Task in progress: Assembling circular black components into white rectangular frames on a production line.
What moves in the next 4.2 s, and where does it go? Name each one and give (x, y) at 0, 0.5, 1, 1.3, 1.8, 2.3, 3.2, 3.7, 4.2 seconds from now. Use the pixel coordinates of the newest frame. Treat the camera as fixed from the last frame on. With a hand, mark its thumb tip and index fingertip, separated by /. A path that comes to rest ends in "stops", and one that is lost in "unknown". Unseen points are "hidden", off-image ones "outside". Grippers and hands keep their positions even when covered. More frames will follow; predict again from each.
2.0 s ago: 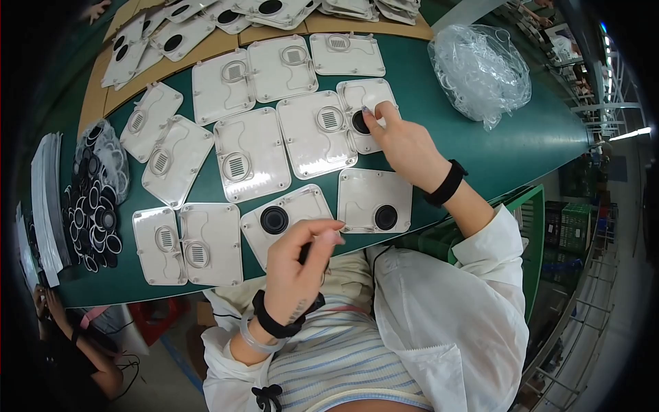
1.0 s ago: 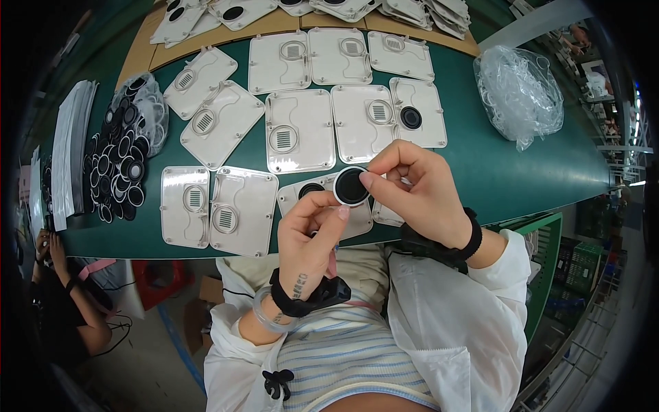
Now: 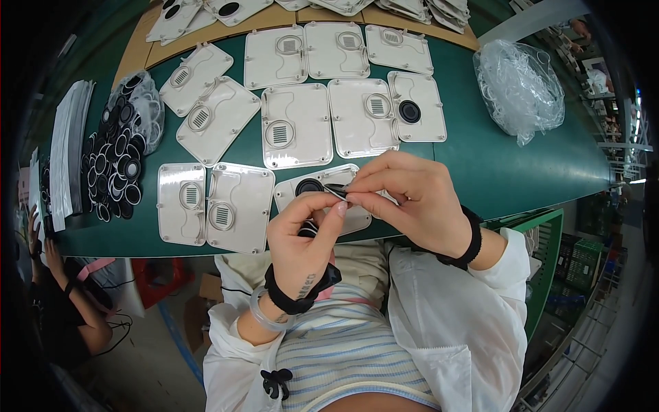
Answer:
black round disc: (336, 190) (334, 190) (334, 188) (335, 186) (332, 185) (345, 197) (381, 153) (382, 107) (381, 107)
left hand: (340, 209)/(340, 203) (341, 205)/(339, 203) (336, 203)/(334, 198) (339, 205)/(337, 197) (335, 207)/(332, 200) (339, 215)/(339, 210) (359, 198)/(365, 187) (363, 185)/(350, 148) (350, 184)/(351, 147)
right hand: (361, 200)/(353, 189) (361, 200)/(355, 189) (362, 202)/(355, 190) (360, 200)/(356, 187) (360, 197)/(356, 181) (358, 203)/(350, 184) (398, 144)/(399, 131) (392, 100)/(393, 100) (390, 102)/(392, 101)

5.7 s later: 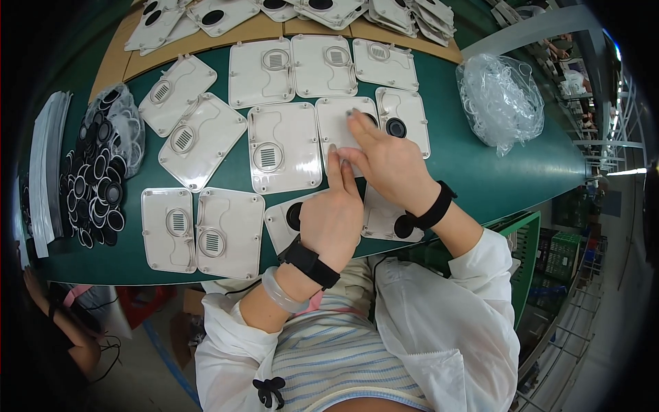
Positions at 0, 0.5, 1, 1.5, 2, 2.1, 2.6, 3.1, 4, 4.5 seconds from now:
black round disc: hidden hidden hidden hidden hidden (287, 226) (294, 255) (297, 224) (308, 180) (301, 199)
left hand: (339, 198)/(339, 163) (339, 199)/(339, 164) (385, 211)/(386, 190) (416, 166)/(415, 159) (215, 164)/(304, 161) (215, 168)/(310, 165) (217, 192)/(323, 188) (229, 198)/(324, 184) (274, 206)/(305, 199) (301, 219)/(301, 211)
right hand: (346, 153)/(356, 123) (361, 142)/(363, 120) (319, 277)/(307, 256) (315, 289)/(306, 278) (337, 244)/(330, 232) (328, 238)/(321, 228) (319, 233)/(308, 234) (334, 216)/(326, 210) (341, 193)/(334, 180) (329, 211)/(318, 200)

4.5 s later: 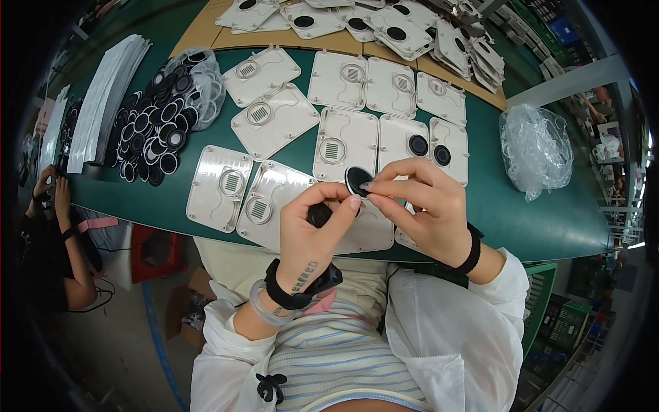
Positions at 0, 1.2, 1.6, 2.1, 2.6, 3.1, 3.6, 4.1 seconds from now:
black round disc: (359, 182) (353, 190) (351, 187) (356, 191) (360, 188) (352, 222) (296, 222) (271, 209)
left hand: (355, 200)/(355, 195) (356, 206)/(353, 201) (352, 202)/(350, 197) (355, 205)/(352, 200) (357, 208)/(355, 203) (335, 231)/(340, 230) (279, 271)/(284, 253) (268, 274)/(261, 238)
right hand: (380, 199)/(376, 184) (375, 203)/(373, 193) (375, 200)/(372, 191) (374, 201)/(370, 189) (376, 191)/(366, 173) (399, 200)/(399, 193) (312, 227)/(306, 216) (277, 204)/(284, 199)

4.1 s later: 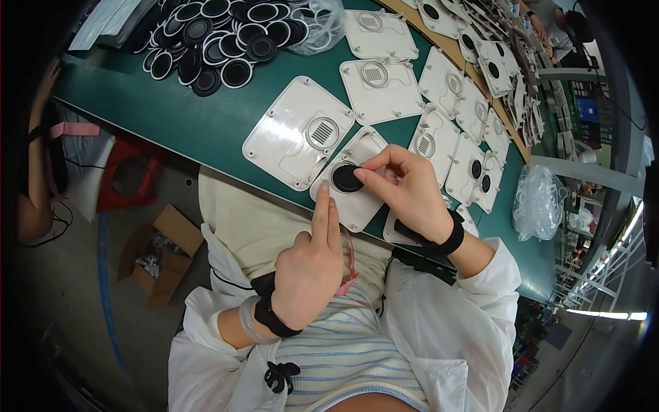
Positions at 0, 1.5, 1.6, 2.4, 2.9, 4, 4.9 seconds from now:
black round disc: hidden hidden hidden (369, 257) (443, 225) (434, 231) (431, 226)
left hand: (319, 248)/(324, 206) (328, 235)/(331, 202) (330, 233)/(331, 202) (323, 201)/(379, 151) (421, 243)/(428, 236) (429, 246)/(429, 242) (424, 241)/(425, 235)
right hand: (361, 176)/(368, 173) (371, 198)/(369, 166) (372, 200)/(368, 168) (391, 239)/(394, 225) (460, 254)/(462, 252) (446, 247)/(449, 238) (440, 247)/(446, 237)

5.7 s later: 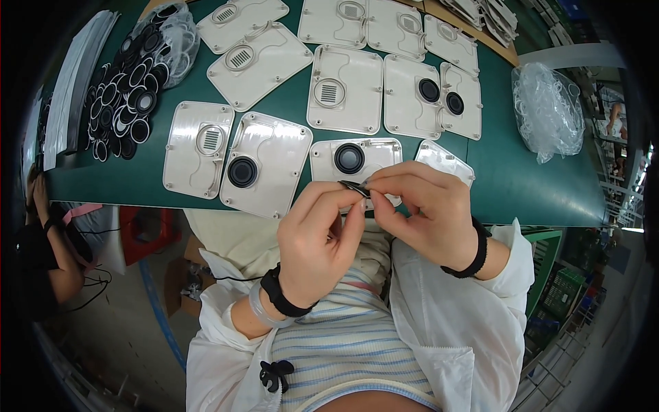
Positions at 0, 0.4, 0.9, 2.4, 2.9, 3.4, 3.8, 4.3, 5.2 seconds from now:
black round disc: (354, 188) (351, 175) (361, 180) (333, 92) stops
black round disc: hidden hidden hidden hidden hidden hidden (255, 200) (261, 218) (334, 162)
left hand: (356, 206)/(354, 201) (354, 203)/(353, 196) (355, 207)/(352, 201) (351, 166)/(321, 126) (350, 169)/(322, 126) (351, 170)/(325, 128) (186, 146)/(292, 105) (162, 194)/(275, 108) (322, 190)/(327, 178)
right hand: (380, 201)/(375, 188) (378, 197)/(370, 183) (383, 181)/(375, 138) (350, 90)/(354, 90) (349, 98)/(357, 92) (360, 108)/(350, 80) (343, 127)/(324, 101) (300, 217)/(287, 208) (366, 179)/(357, 167)

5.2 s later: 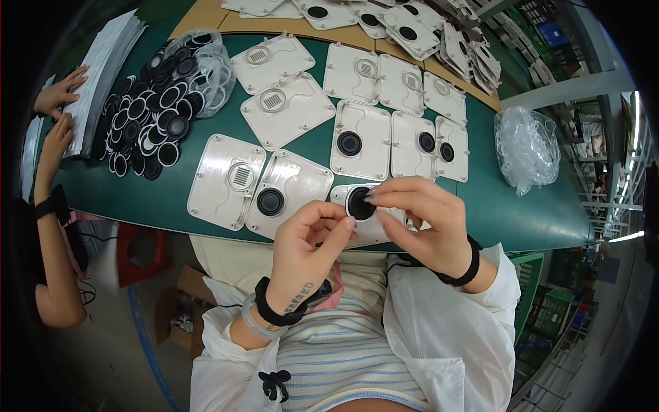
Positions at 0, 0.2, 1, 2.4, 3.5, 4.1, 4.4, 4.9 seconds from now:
black round disc: (360, 203) (353, 212) (352, 213) (346, 195) (341, 220) (257, 173) (255, 172) hidden
left hand: (349, 225)/(352, 216) (351, 228)/(353, 221) (348, 227)/(351, 222) (343, 218)/(341, 211) (326, 237)/(331, 233) (251, 229)/(235, 203) (270, 229)/(238, 199) (272, 230)/(239, 200)
right hand: (385, 217)/(381, 207) (376, 222)/(370, 212) (373, 224)/(368, 213) (368, 215)/(370, 203) (424, 215)/(415, 187) (269, 169)/(270, 158) (261, 167)/(265, 161) unknown

